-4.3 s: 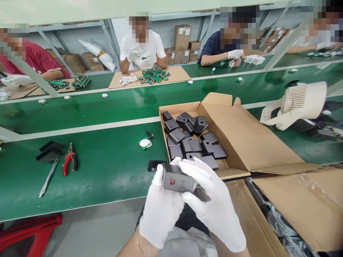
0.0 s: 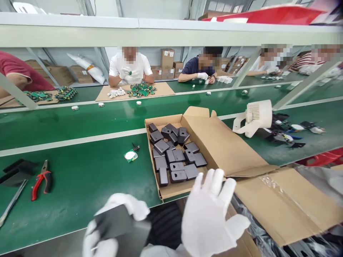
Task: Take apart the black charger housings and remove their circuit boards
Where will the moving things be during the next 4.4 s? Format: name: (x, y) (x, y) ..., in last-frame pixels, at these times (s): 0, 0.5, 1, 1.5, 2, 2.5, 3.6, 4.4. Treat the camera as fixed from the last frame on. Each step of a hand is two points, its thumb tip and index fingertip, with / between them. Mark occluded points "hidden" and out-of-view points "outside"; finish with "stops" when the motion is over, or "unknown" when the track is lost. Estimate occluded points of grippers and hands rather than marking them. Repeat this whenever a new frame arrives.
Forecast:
black charger housing: hidden hidden (151, 199) (153, 201) (151, 205) (156, 222) (155, 189) (157, 209)
right hand: (231, 218)/(222, 177) (240, 224)/(231, 181) (219, 209)/(208, 175) (160, 208)/(161, 181) (171, 203)/(159, 179) (152, 217)/(148, 187) (165, 200)/(161, 179) (165, 198)/(148, 189)

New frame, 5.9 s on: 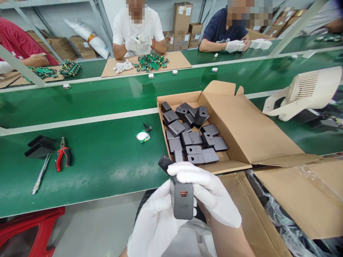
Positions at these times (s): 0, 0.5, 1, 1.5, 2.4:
right hand: (191, 186)/(180, 180) (187, 180)/(175, 174) (190, 186)/(181, 179) (191, 189)/(180, 184) (191, 188)/(183, 188)

